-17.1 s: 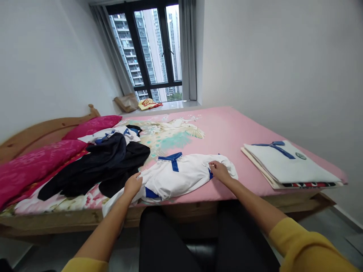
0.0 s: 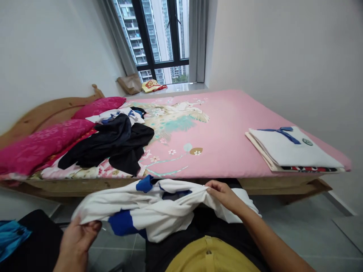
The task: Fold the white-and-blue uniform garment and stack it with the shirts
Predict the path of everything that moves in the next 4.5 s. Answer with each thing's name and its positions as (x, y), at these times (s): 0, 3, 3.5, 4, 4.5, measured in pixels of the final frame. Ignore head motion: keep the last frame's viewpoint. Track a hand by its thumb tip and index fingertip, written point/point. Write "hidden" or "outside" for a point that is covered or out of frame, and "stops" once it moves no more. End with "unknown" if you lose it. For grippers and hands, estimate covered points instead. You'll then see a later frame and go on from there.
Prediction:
white-and-blue long-sleeved uniform shirt: (164, 208) (184, 202) (202, 217) (205, 229) (198, 223)
right hand: (206, 188)/(204, 191) (201, 217)/(187, 211) (223, 190)/(221, 193) (208, 220)/(195, 218) (227, 246)/(225, 252)

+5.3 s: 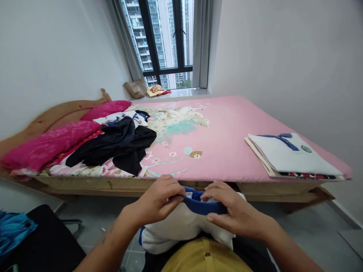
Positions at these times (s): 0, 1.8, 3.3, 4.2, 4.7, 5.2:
white-and-blue long-sleeved uniform shirt: (187, 221) (206, 130) (208, 141) (202, 147) (201, 150) (201, 161)
left hand: (182, 197)/(185, 201) (185, 108)/(181, 101) (181, 172)/(178, 173) (176, 181)/(174, 181) (172, 185)/(170, 187) (165, 199)/(164, 196)
right hand: (209, 215)/(205, 205) (267, 126)/(267, 124) (230, 164)/(229, 163) (241, 180)/(240, 179) (252, 184)/(250, 184) (244, 212)/(245, 209)

